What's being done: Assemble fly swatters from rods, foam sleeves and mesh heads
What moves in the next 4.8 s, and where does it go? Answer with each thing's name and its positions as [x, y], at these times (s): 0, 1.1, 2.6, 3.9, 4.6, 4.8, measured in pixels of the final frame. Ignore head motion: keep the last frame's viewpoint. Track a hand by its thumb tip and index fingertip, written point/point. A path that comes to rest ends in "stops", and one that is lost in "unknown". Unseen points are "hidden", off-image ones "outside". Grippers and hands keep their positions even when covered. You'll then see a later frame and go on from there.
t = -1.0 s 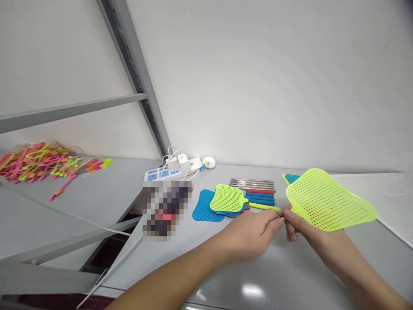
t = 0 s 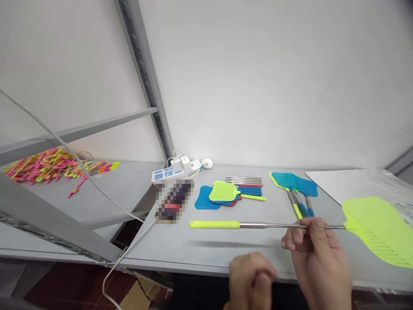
lime green telescopic fly swatter: [303, 226] [325, 282] [352, 289] [344, 278] [363, 292] outside
right hand: [313, 221]/[301, 224] [314, 276]/[301, 274] [356, 277]/[340, 272] outside/[400, 270] [346, 280]/[329, 277] [305, 290]/[295, 286]

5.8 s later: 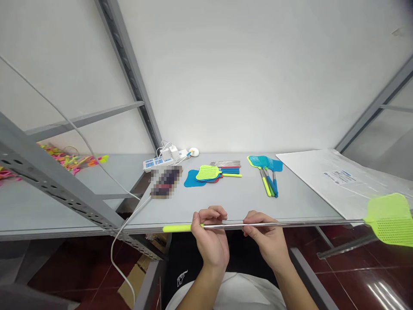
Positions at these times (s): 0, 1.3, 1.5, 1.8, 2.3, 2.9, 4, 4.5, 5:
lime green telescopic fly swatter: [284, 224] [263, 214] [268, 216] [270, 233] [266, 240] [234, 210] [275, 184] [285, 154] [264, 162]
left hand: [197, 214]/[217, 219] [154, 204]/[162, 206] [167, 205]/[175, 207] [177, 203]/[183, 208] [177, 206]/[179, 211] [158, 207]/[157, 211] [242, 213]/[245, 226] [229, 189]/[231, 191] [225, 189]/[227, 191]
right hand: [241, 229]/[242, 227] [265, 213]/[265, 213] [255, 218]/[256, 217] [231, 234]/[233, 228] [232, 238]/[237, 237] [286, 207]/[265, 204] [248, 203]/[242, 196] [282, 175]/[288, 174] [271, 175]/[271, 176]

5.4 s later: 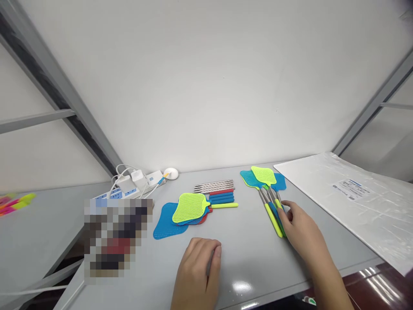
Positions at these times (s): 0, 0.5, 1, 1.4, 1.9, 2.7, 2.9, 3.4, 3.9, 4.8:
steel telescopic rod: hidden hidden hidden hidden [211, 187] [222, 160] [243, 160] [263, 182] [261, 180] [254, 185]
lime green foam sleeve: [225, 205] [225, 205] [225, 205] [225, 205] [225, 205] [225, 205] [225, 208] [224, 218] [232, 229] [227, 220]
bunch of blue and green fly swatters: [266, 196] [268, 196] [269, 196] [269, 196] [257, 201] stops
left hand: [218, 251]/[223, 254] [219, 253]/[223, 258] [219, 253]/[223, 258] [219, 254]/[224, 260] [216, 257]/[225, 262] [225, 236]/[226, 240] [232, 211]/[234, 213] [248, 237]/[235, 235] [231, 235]/[224, 235] [221, 220]/[224, 228]
right hand: [280, 209]/[281, 206] [277, 220]/[281, 225] [276, 218]/[282, 225] [273, 216]/[278, 220] [220, 185]/[221, 191] [224, 165]/[223, 165] [245, 164]/[246, 162] [259, 183]/[262, 179] [263, 179]/[263, 175] [260, 175]/[260, 173]

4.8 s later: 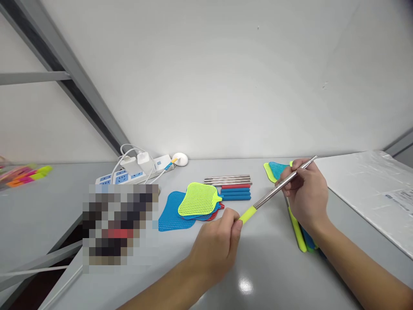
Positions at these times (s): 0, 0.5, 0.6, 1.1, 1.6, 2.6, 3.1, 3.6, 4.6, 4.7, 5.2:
steel telescopic rod: [284, 183] [285, 185] [281, 186] [257, 212] [244, 217] [189, 161] [180, 157] [231, 189] [242, 198] [243, 198] [241, 203]
lime green foam sleeve: [241, 220] [244, 222] [243, 221] [217, 220] [218, 223] [182, 181] [178, 180] [212, 208] [221, 213] [221, 213] [221, 216]
lime green mesh swatter head: [199, 199] [199, 199] [199, 199] [199, 199] [199, 199] [206, 205] [209, 227] [300, 168] [296, 168] [298, 167] [295, 171]
left hand: [236, 222]/[238, 231] [242, 220]/[246, 240] [240, 218]/[246, 240] [191, 191]/[212, 204] [195, 193]/[217, 206] [182, 176]/[184, 187] [174, 177]/[179, 194] [218, 202]/[216, 219] [227, 210]/[223, 222] [227, 210]/[224, 222] [228, 213]/[221, 228]
right hand: [294, 172]/[296, 168] [293, 173]/[293, 172] [285, 177]/[285, 177] [261, 215]/[263, 214] [245, 220]/[247, 223] [198, 233]/[192, 200] [230, 225]/[214, 223] [274, 195]/[269, 186] [286, 180]/[286, 191] [286, 182]/[287, 194] [282, 183]/[282, 200]

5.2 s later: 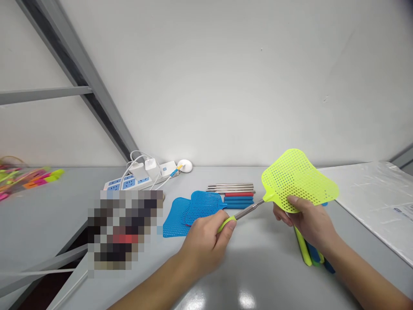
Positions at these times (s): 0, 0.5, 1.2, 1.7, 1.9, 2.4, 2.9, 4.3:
steel telescopic rod: [245, 212] [249, 217] [249, 238] [253, 229] [254, 226] [268, 249] outside outside
lime green foam sleeve: [225, 224] [234, 226] [210, 304] [188, 293] [193, 293] [146, 265] hidden outside
lime green mesh swatter head: [298, 181] [302, 184] [281, 204] [324, 173] [319, 170] outside hidden hidden
left hand: [232, 222]/[225, 236] [236, 228]/[232, 241] [251, 235]/[255, 254] [244, 234]/[236, 257] [245, 234]/[246, 256] [230, 257]/[214, 274] outside outside
right hand: [286, 193]/[285, 210] [275, 195]/[280, 219] [248, 222]/[257, 243] [290, 182]/[301, 203] [251, 224]/[257, 237] [287, 230]/[301, 259] unknown

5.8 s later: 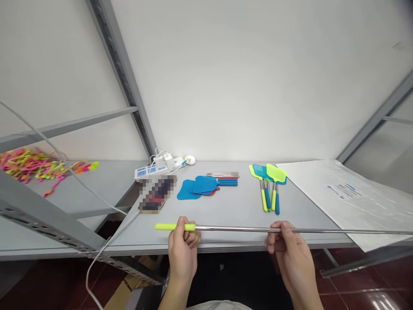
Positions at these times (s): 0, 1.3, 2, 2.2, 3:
steel telescopic rod: [300, 231] [267, 211] [287, 253] [287, 263] [253, 239]
lime green foam sleeve: [176, 227] [177, 236] [192, 248] [187, 247] [175, 250]
lime green mesh swatter head: hidden [324, 188] [390, 268] [400, 290] [329, 228]
left hand: [181, 215]/[184, 238] [180, 221]/[192, 240] [197, 232]/[206, 255] [193, 231]/[201, 255] [179, 234]/[191, 254]
right hand: [284, 224]/[272, 228] [223, 224]/[223, 223] [233, 253]/[233, 250] [236, 260]/[236, 250] [256, 237]/[256, 237]

